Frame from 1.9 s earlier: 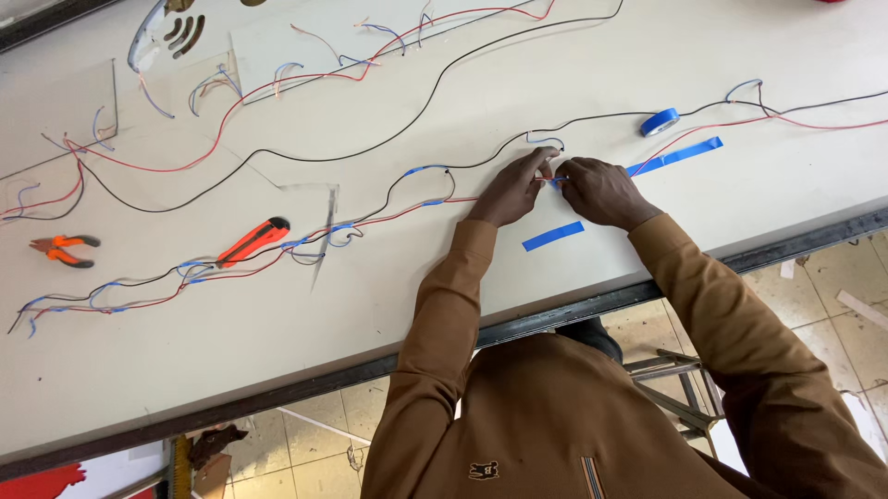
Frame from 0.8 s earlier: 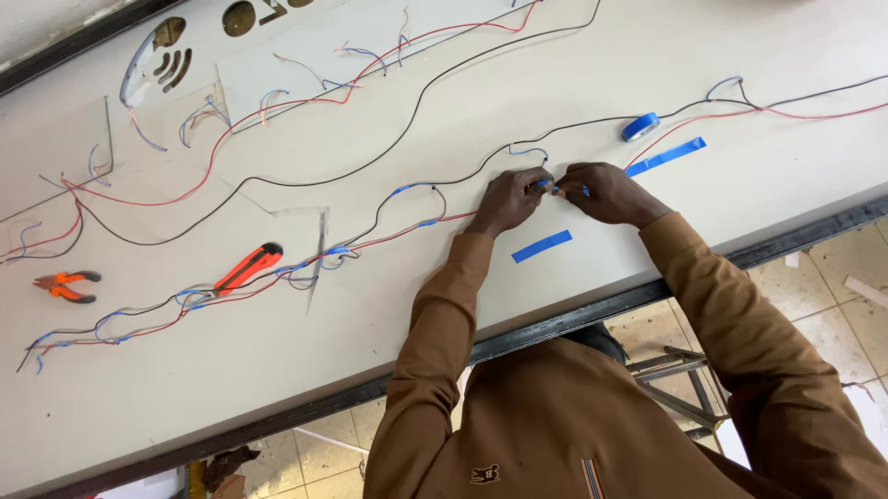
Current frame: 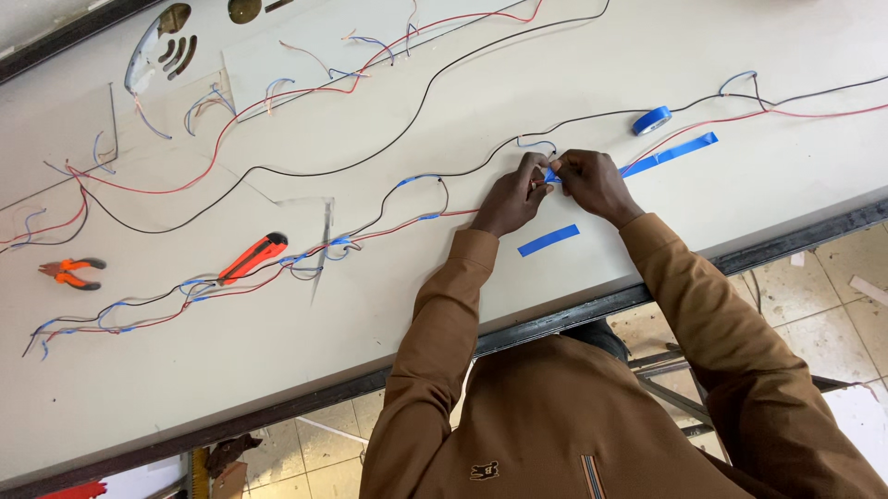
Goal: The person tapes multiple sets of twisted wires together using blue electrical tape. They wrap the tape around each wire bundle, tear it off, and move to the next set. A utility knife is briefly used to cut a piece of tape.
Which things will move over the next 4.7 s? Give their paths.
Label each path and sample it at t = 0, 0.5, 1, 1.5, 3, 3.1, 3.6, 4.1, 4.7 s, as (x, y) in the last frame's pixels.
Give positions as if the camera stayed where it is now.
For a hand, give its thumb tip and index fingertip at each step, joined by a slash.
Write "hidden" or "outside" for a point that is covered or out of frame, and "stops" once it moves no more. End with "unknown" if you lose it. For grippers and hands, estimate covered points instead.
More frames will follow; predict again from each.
left hand: (548, 188)/(550, 162) (549, 178)/(556, 176) (544, 183)/(553, 185) (532, 182)/(549, 189) (543, 181)/(551, 190) (541, 178)/(548, 187) (550, 189)/(545, 192) (553, 181)/(560, 179) (553, 183)/(552, 183)
right hand: (551, 159)/(553, 176) (564, 157)/(564, 172) (558, 184)/(558, 146) (548, 183)/(544, 183) (563, 181)/(556, 168) (560, 178)/(553, 171) (555, 173)/(557, 176) (565, 174)/(562, 185) (559, 168)/(556, 166)

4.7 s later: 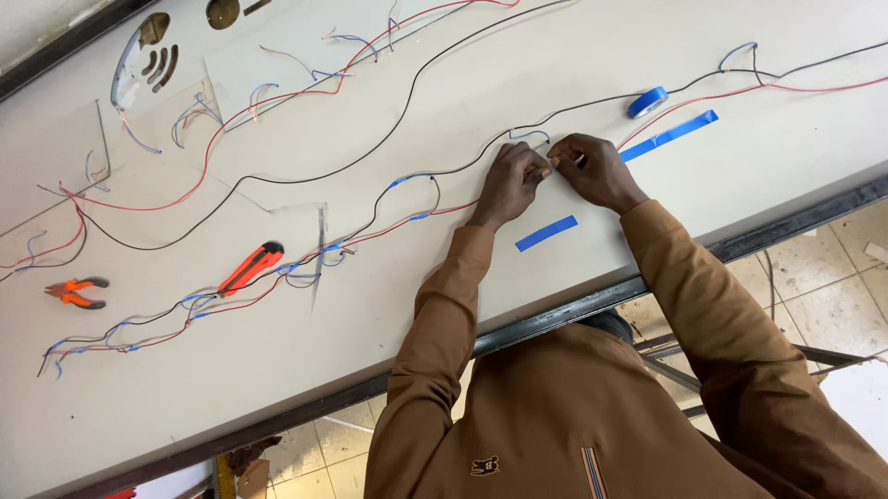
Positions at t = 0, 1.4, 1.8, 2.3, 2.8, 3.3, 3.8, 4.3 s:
red and black wire harness: (534, 169) (511, 174) (511, 170) (510, 167) (513, 167) (511, 161) (517, 140) (521, 145)
strip of blue tape: (545, 233) (525, 246) (539, 237) (575, 183) (547, 190) (537, 162) (538, 133) (540, 136)
left hand: (549, 171)/(548, 171) (519, 183)/(521, 170) (519, 183)/(522, 169) (533, 173)/(535, 156) (537, 179)/(548, 169) (521, 165)/(520, 163) (513, 134)/(505, 131) (510, 141)/(514, 135)
right hand: (555, 156)/(551, 154) (518, 244)/(516, 243) (529, 229)/(525, 230) (574, 163)/(572, 162) (546, 173)/(535, 157) (537, 170)/(537, 170) (530, 129)/(529, 132) (533, 132)/(530, 131)

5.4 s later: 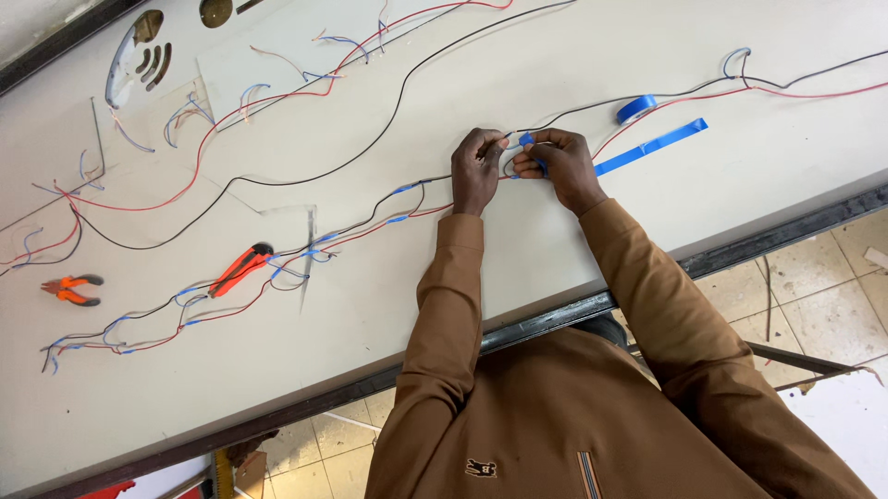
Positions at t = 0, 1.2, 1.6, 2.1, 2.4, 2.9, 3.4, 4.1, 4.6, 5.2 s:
strip of blue tape: (529, 143) (519, 145) (534, 156) (515, 135) (517, 137) (516, 125) (522, 131) (512, 142) (510, 142) (521, 120)
right hand: (524, 146)/(521, 141) (511, 145)/(507, 146) (520, 129)/(514, 142) (520, 132)/(522, 133) (526, 126)/(529, 140) (514, 121)/(519, 114) (528, 123)/(530, 105) (518, 136)/(510, 115) (514, 150)/(512, 155) (531, 109)/(524, 108)

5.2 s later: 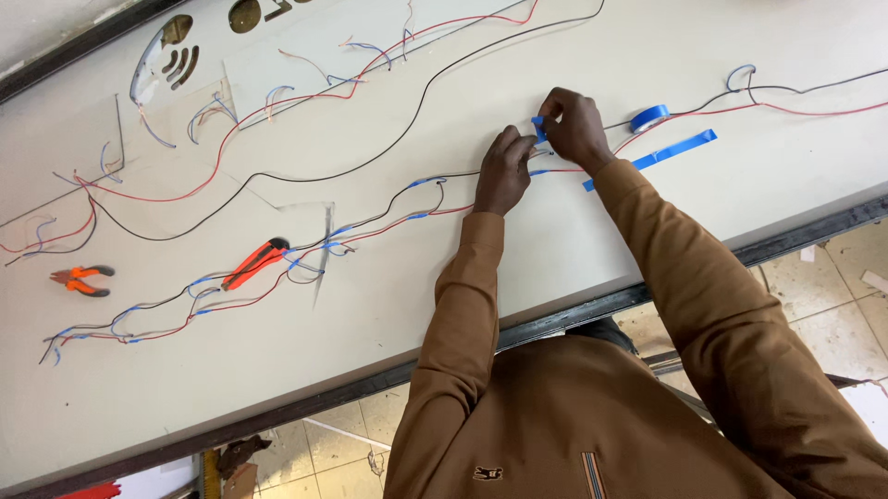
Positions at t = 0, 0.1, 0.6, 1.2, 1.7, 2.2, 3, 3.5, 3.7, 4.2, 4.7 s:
red and black wire harness: (534, 154) (534, 153) (536, 159) (538, 156) (539, 161) (529, 170) (544, 164) (536, 172) (537, 166) stops
strip of blue tape: (538, 129) (541, 132) (546, 154) (541, 136) (546, 148) (538, 166) (552, 143) (543, 167) (547, 158) (533, 146) (540, 162)
left hand: (532, 149)/(539, 145) (532, 143)/(544, 127) (532, 153)/(545, 158) (535, 154)/(543, 151) (538, 156)/(543, 153) (525, 155)/(536, 162) (544, 157)/(547, 153) (538, 174)/(541, 170) (537, 161)/(542, 146) (528, 140)/(531, 153) (528, 164)/(542, 134)
right hand: (547, 119)/(542, 118) (550, 124)/(546, 123) (562, 148)/(542, 122) (551, 127)/(545, 131) (552, 124)/(547, 107) (544, 159)/(538, 153) (554, 149)/(553, 160) (555, 156)/(542, 135) (555, 145)/(545, 128) (543, 155)/(543, 158) (545, 156)/(555, 164)

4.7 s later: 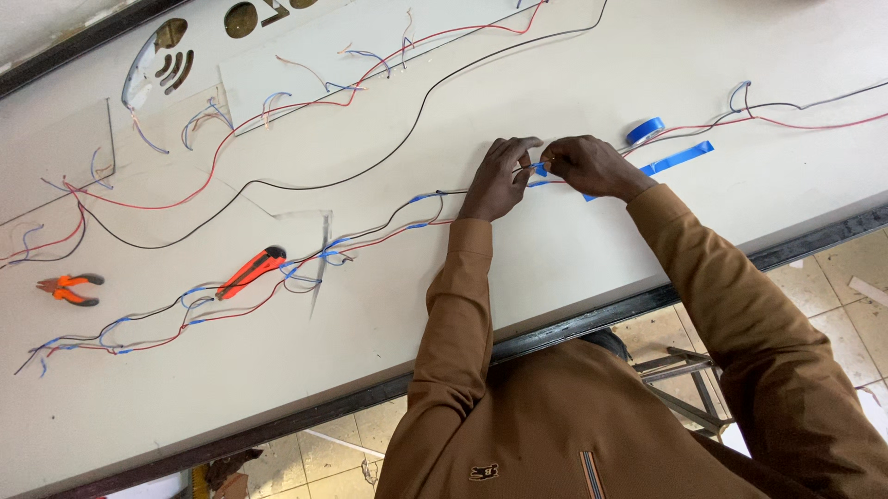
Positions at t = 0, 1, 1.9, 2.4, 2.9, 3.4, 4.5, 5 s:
red and black wire harness: (531, 173) (533, 176) (531, 179) (532, 175) (536, 171) (540, 180) (527, 182) (592, 153)
strip of blue tape: (541, 169) (544, 173) (543, 175) (539, 165) (543, 161) (547, 175) (521, 174) (541, 169)
strip of blue tape: (685, 154) (685, 154) (685, 154) (685, 154) (685, 154) (685, 154) (674, 159) (721, 157)
left hand: (529, 170)/(543, 141) (539, 160)/(543, 170) (533, 172)/(541, 173) (532, 170)/(534, 176) (526, 163)/(541, 162) (540, 175)/(537, 182) (532, 174)/(530, 173) (670, 146)/(669, 125)
right hand: (547, 163)/(556, 171) (543, 174)/(548, 166) (550, 180)/(551, 167) (544, 163)/(541, 165) (553, 147)/(552, 135) (551, 176)/(547, 169) (703, 155)/(702, 150) (743, 155)/(736, 161)

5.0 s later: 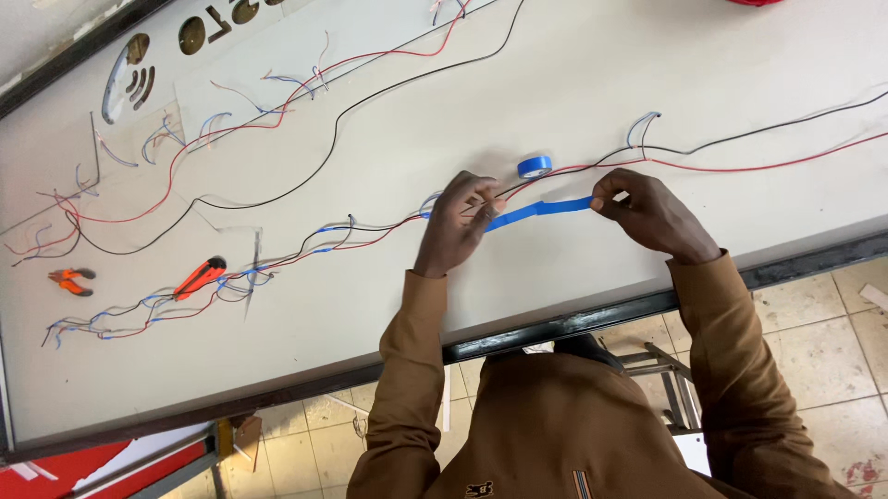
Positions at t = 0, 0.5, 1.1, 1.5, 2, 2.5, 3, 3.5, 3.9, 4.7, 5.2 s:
red and black wire harness: (437, 211) (437, 211) (437, 211) (437, 211) (437, 211) (576, 158) (591, 128) (592, 129) (592, 144) stops
strip of blue tape: (566, 207) (600, 184) (611, 179) (650, 155) (680, 163) (674, 166) (668, 135) (663, 149) (666, 174) (637, 154) (626, 148)
left hand: (504, 203)/(501, 184) (598, 204)/(589, 193) (603, 196)/(605, 191) (624, 167)/(628, 172) (661, 168)/(661, 172) (611, 156)/(611, 154) (624, 111)/(623, 108) (625, 117)/(627, 116) (614, 132)/(602, 122) (608, 128)/(608, 130) (613, 131)/(614, 132)
right hand: (594, 200)/(595, 204) (605, 189)/(595, 195) (635, 200)/(604, 189) (660, 186)/(629, 182) (657, 179)/(653, 180) (656, 165)/(655, 172) (647, 123)/(646, 130) (648, 135)/(637, 140) (641, 170)/(630, 175) (619, 142)/(614, 144) (609, 138)/(610, 134)

